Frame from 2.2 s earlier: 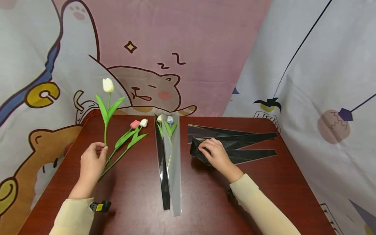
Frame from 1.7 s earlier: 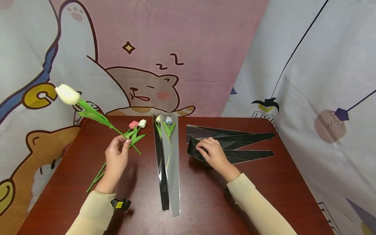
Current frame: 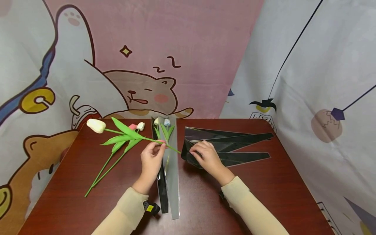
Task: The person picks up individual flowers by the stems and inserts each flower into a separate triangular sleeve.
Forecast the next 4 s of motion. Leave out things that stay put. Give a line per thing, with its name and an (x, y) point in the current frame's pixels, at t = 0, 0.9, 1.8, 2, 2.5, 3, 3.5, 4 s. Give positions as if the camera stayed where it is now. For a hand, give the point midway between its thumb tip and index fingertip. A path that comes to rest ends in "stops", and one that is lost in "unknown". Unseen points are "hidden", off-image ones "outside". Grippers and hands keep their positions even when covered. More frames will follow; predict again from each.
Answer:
white tulip: (138, 137) (141, 144) (151, 144) (150, 145) (151, 144) (155, 144) (156, 148) (161, 149)
left hand: (166, 143) (170, 146) (173, 148) stops

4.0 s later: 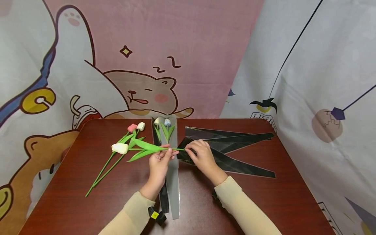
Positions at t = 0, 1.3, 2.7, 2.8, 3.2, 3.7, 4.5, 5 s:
white tulip: (161, 149) (166, 146) (172, 149) (173, 148) (173, 148) (176, 148) (176, 148) (179, 149)
left hand: (173, 148) (175, 147) (175, 149) (174, 148) (168, 146) (164, 146) (161, 145) (165, 146)

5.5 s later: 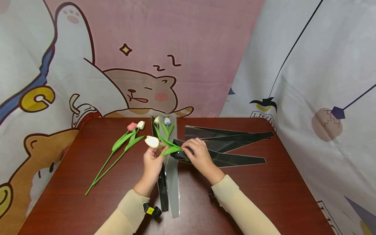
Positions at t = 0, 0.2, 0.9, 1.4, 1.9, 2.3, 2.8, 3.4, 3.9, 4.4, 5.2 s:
white tulip: (182, 150) (183, 151) (184, 150) (186, 150) (188, 150) (190, 152) (192, 152) (194, 152) (197, 153) (201, 153) (205, 155)
left hand: (168, 147) (167, 146) (169, 146) (169, 147) (170, 147) (173, 149) (166, 151) (162, 144) (165, 146) (170, 148) (177, 152)

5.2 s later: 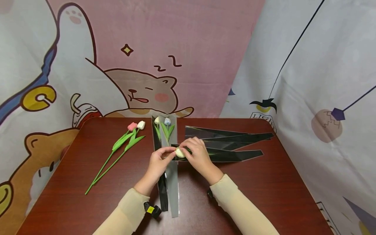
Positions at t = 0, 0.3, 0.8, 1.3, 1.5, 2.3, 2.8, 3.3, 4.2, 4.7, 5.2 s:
white tulip: (206, 155) (207, 155) (206, 154) (205, 152) (204, 151) (192, 144) (177, 136) (176, 138) (178, 141) stops
black triangular sleeve: (213, 155) (214, 154) (214, 154) (214, 153) (213, 153) (197, 149) (183, 145) (180, 157) (180, 159) stops
left hand: (177, 152) (178, 153) (172, 155) (178, 154) (176, 151) (156, 134) (177, 146) (172, 143) (174, 147) (175, 150) (186, 156)
right hand: (181, 148) (181, 148) (184, 145) (184, 144) (190, 140) (200, 146) (191, 139) (186, 144) (183, 149) (195, 147) (207, 151)

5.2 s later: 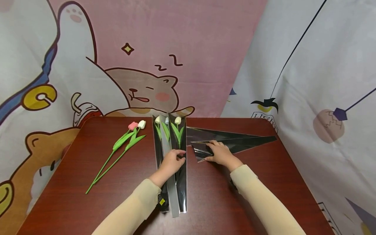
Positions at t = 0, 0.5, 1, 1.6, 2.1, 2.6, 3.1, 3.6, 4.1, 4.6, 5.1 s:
black triangular sleeve: (230, 146) (228, 150) (226, 153) (224, 157) (226, 161) (221, 154) (222, 156) (222, 157) (222, 157) (226, 157) (226, 157)
left hand: (187, 156) (196, 152) (194, 152) (192, 154) (189, 154) (188, 153) (184, 155) (180, 157) (176, 151) (123, 157) (112, 166)
right hand: (207, 151) (204, 154) (200, 151) (196, 153) (197, 153) (193, 153) (194, 153) (195, 151) (195, 152) (202, 152) (202, 152)

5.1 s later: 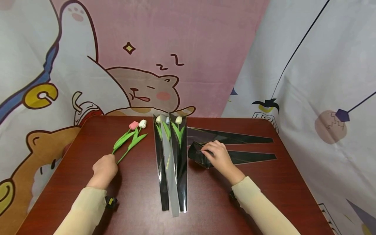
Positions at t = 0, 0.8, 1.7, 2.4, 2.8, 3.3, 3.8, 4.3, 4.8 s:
white tulip: (129, 148) (131, 139) (136, 125) (145, 126) (141, 127) (146, 134) (147, 136) (152, 137) (152, 136)
left hand: (113, 166) (117, 159) (147, 145) (163, 140) (164, 140) (168, 143) stops
right hand: (203, 152) (201, 151) (198, 149) (196, 149) (195, 149) stops

